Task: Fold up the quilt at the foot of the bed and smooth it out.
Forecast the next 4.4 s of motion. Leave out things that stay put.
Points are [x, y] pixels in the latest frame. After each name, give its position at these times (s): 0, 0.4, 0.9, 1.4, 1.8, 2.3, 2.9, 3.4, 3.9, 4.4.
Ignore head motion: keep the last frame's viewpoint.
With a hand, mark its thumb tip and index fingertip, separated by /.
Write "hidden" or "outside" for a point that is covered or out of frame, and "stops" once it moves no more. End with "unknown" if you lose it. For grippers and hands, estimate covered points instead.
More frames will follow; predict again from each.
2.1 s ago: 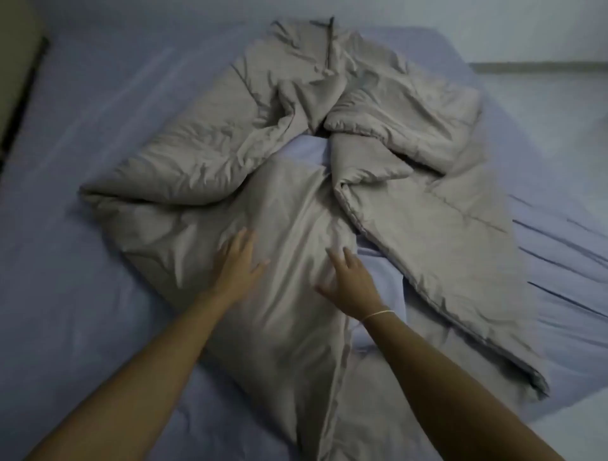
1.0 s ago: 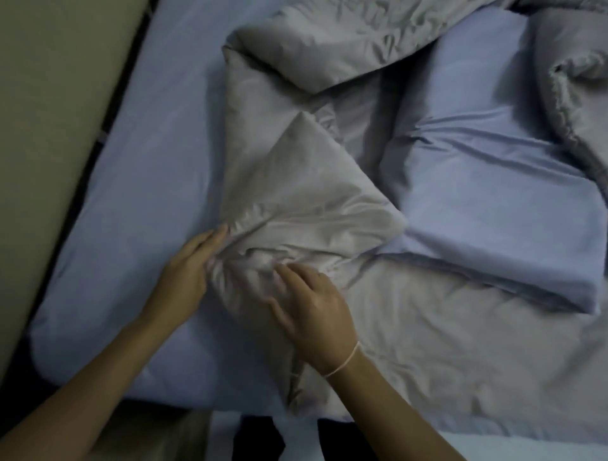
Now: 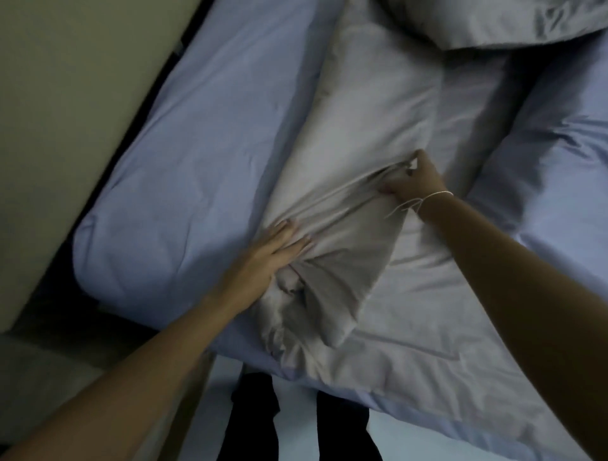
grey-beige quilt: [399, 238] [349, 171] [335, 203] [296, 224] [297, 204] [276, 182] [286, 180] [313, 216] [385, 135] [385, 135]
left hand: [261, 254]/[304, 232] [96, 265]/[100, 229] [195, 251]/[198, 227] [115, 189]/[118, 159] [144, 242]/[132, 214] [160, 225]/[145, 198] [155, 226]/[141, 199] [180, 264]/[163, 234] [209, 345]/[173, 285] unknown
right hand: [378, 188]/[399, 166] [176, 143]/[167, 129] [284, 249]/[287, 221] [169, 361]/[129, 340] [289, 255]/[315, 227] [194, 55]/[212, 51] [199, 210]/[200, 184] [327, 309]/[345, 281] [345, 402]/[352, 350] outside

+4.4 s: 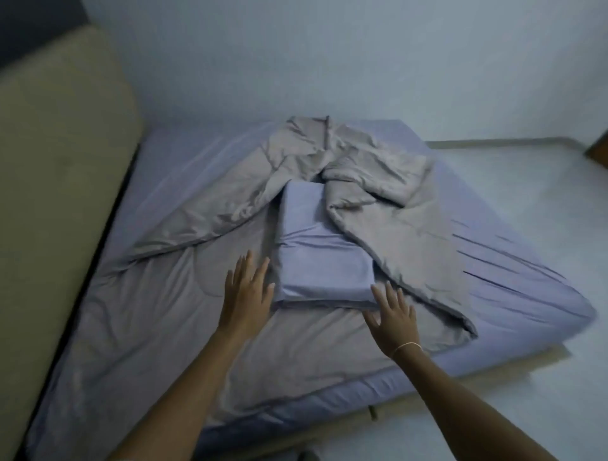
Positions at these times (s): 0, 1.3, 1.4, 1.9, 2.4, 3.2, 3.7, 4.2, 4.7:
grey-beige quilt: [266, 257] [266, 257] [266, 257] [400, 244] [426, 247] [426, 260] [466, 254] [505, 238] [512, 243]
left hand: [270, 282]/[264, 258] [432, 244]/[421, 234] [421, 239]/[408, 230] [375, 257]/[372, 241] [446, 268]/[443, 261] [414, 258]/[401, 244] [507, 258]/[509, 239] [505, 244]/[486, 252] [580, 227]/[567, 220]
right hand: [363, 313]/[373, 288] [501, 280]/[500, 268] [490, 271]/[486, 260] [418, 256]/[414, 241] [482, 259]/[475, 255] [436, 249]/[426, 237] [533, 254]/[523, 248] [550, 277]/[546, 256] outside/[601, 267]

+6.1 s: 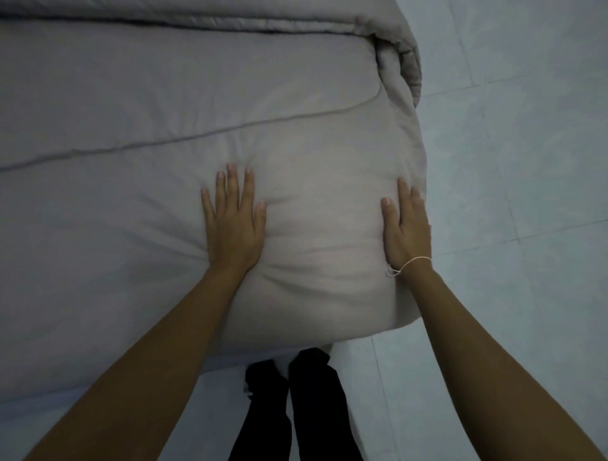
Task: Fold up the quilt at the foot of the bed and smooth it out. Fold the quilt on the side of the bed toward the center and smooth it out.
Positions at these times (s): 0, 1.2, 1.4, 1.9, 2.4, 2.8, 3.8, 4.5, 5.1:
grey-beige quilt: [181, 181] [50, 100] [50, 100] [50, 100] [50, 100] [50, 100] [50, 100] [78, 78] outside

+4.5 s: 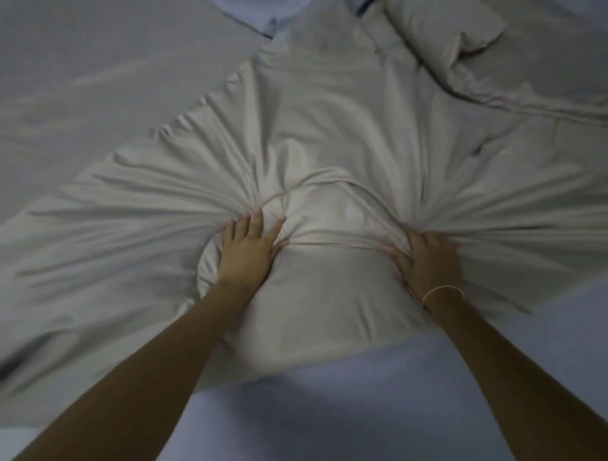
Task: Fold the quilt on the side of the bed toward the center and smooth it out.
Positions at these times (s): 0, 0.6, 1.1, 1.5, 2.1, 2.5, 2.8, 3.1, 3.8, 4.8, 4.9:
grey-beige quilt: [266, 162] [275, 177] [314, 212] [316, 203] [380, 320] [382, 386] [395, 360] [414, 368] [420, 367] [404, 382] [394, 378]
left hand: [283, 244]/[276, 228] [341, 272]/[335, 233] [338, 219]/[316, 165] [348, 257]/[335, 231] outside outside outside outside outside outside outside
right hand: [391, 247]/[406, 233] [493, 359]/[494, 320] [409, 245]/[442, 215] [448, 290]/[446, 272] outside outside outside outside outside outside outside

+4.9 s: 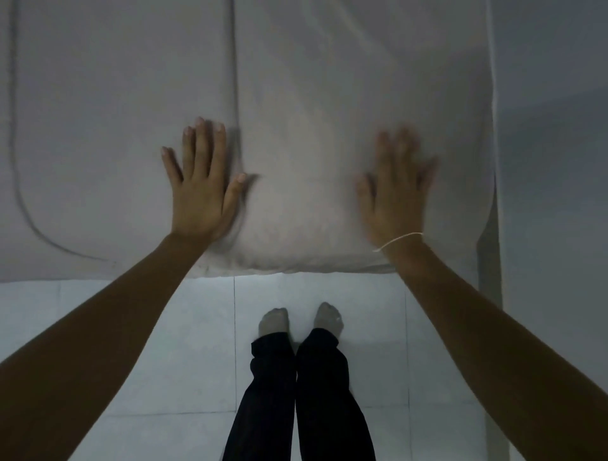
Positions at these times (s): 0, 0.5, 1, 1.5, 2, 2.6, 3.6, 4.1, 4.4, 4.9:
grey-beige quilt: [237, 133] [220, 117] outside stops
left hand: [245, 171]/[219, 131] [257, 197]/[230, 159] [288, 275]/[270, 192] unknown
right hand: [359, 173]/[381, 134] [439, 213]/[468, 184] [435, 293]/[486, 240] unknown

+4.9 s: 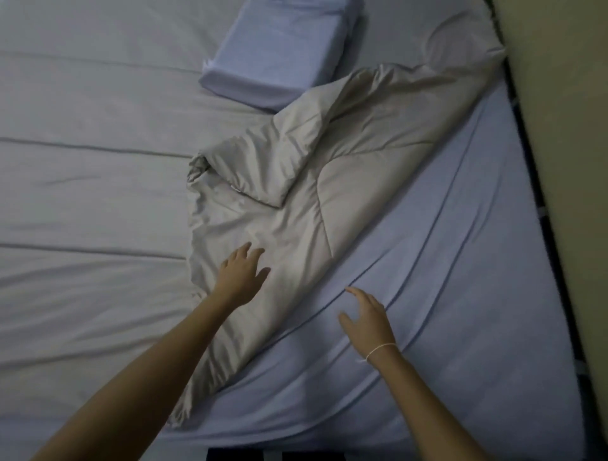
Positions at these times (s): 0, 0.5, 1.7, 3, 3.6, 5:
grey-beige quilt: [181, 181] [243, 211] [387, 248] outside [575, 369] [577, 362]
left hand: [269, 267]/[261, 248] [270, 239]/[245, 216] [397, 270]/[391, 248] [555, 355]/[556, 334] [523, 312]/[527, 291] [561, 334]/[555, 303]
right hand: [340, 311]/[347, 287] [298, 234]/[312, 202] [463, 303]/[445, 283] [589, 439]/outside [584, 444]/[604, 456] [555, 388]/[573, 386]

